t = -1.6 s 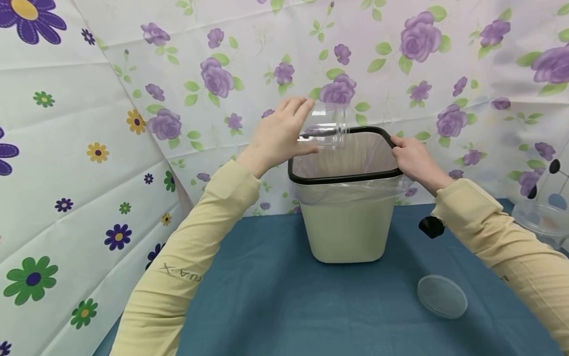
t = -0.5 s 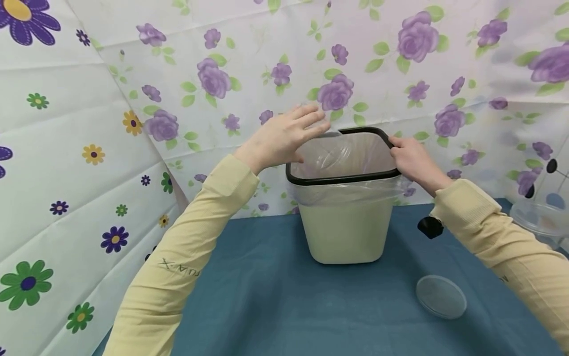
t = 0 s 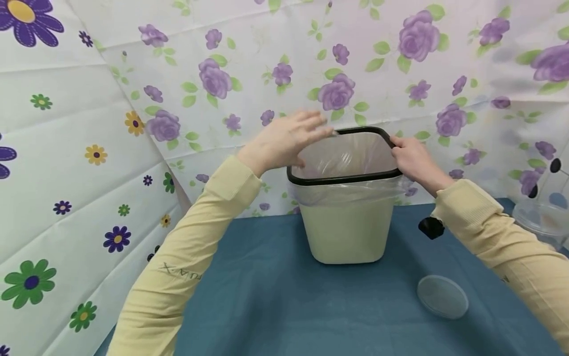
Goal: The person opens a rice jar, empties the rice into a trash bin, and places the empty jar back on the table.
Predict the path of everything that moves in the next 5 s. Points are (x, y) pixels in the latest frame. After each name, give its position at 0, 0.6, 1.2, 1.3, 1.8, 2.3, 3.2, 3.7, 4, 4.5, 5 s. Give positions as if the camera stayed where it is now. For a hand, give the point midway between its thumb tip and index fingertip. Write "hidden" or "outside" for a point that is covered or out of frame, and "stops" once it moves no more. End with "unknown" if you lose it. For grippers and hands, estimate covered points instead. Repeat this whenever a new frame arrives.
empty clear plastic jar: (319, 140) (316, 133) (316, 134) (314, 132) (307, 137) (307, 152) (315, 211) (329, 244) (340, 257) (351, 268) (368, 273)

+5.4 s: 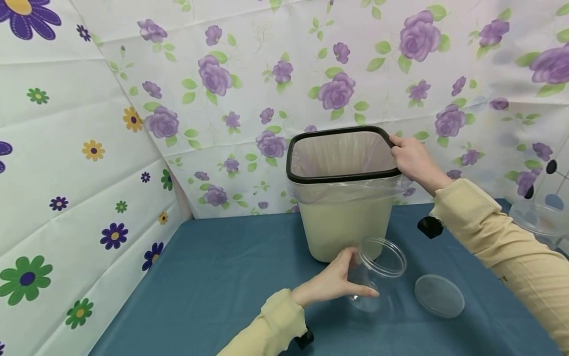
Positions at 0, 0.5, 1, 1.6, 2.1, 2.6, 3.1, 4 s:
empty clear plastic jar: (375, 275) (384, 277) (387, 280) stops
left hand: (363, 269) (371, 275) (375, 278) (373, 275) (355, 273) (344, 272) (306, 215) (306, 179)

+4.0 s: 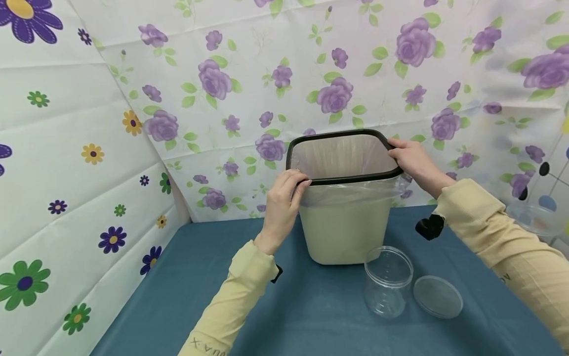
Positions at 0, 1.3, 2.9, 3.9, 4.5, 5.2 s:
clear plastic jar with rice: (530, 226) (524, 236) (509, 229) (467, 218) (436, 227) (406, 242)
clear round jar lid: (534, 217) (533, 211) (519, 204) (478, 194) (450, 200) (420, 210)
left hand: (306, 181) (306, 183) (305, 183) (306, 182) (305, 181) (322, 203)
right hand: (383, 143) (473, 187) (481, 203) (440, 191) (417, 195) (390, 203)

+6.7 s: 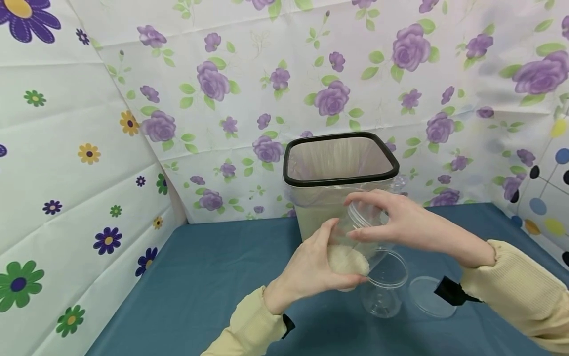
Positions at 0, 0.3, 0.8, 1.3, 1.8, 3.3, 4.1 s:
clear plastic jar with rice: (357, 247) (350, 247) (348, 249) (345, 252) (342, 254) (341, 272) (341, 269)
clear round jar lid: (371, 222) (368, 225) (367, 231) (367, 234) (366, 236) (364, 251) (366, 248)
left hand: (347, 246) (342, 246) (338, 249) (336, 253) (335, 253) (332, 267) (334, 266)
right hand: (342, 217) (342, 220) (347, 218) (346, 223) (346, 225) (350, 249) (349, 218)

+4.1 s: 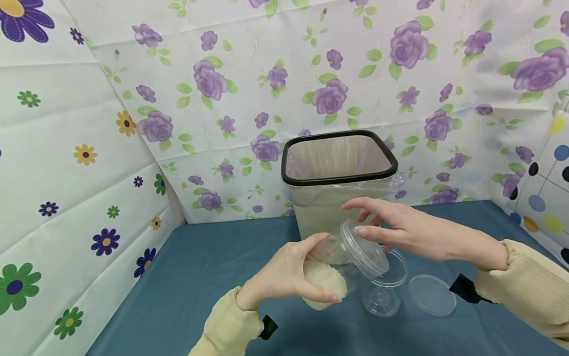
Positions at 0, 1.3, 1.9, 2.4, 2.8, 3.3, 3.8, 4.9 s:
clear round jar lid: (365, 247) (366, 252) (362, 256) (364, 254) (363, 252) (363, 252) (362, 254) (359, 259)
right hand: (347, 217) (346, 243) (348, 256) (349, 251) (349, 219) (348, 224) (344, 235) (346, 260)

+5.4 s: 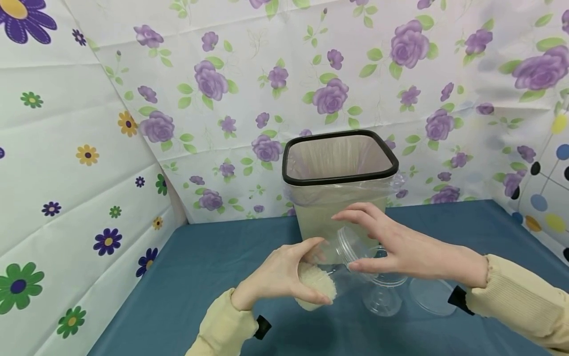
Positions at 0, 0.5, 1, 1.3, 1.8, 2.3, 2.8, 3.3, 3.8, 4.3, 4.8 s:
clear round jar lid: (358, 253) (359, 254) (361, 255) (358, 255) (359, 256) (358, 255) (359, 257) (358, 256) (360, 254) (364, 251) (400, 239)
right hand: (339, 236) (344, 225) (338, 235) (337, 242) (340, 239) (349, 222) (340, 234) (338, 240) (341, 243) (347, 243) (375, 232)

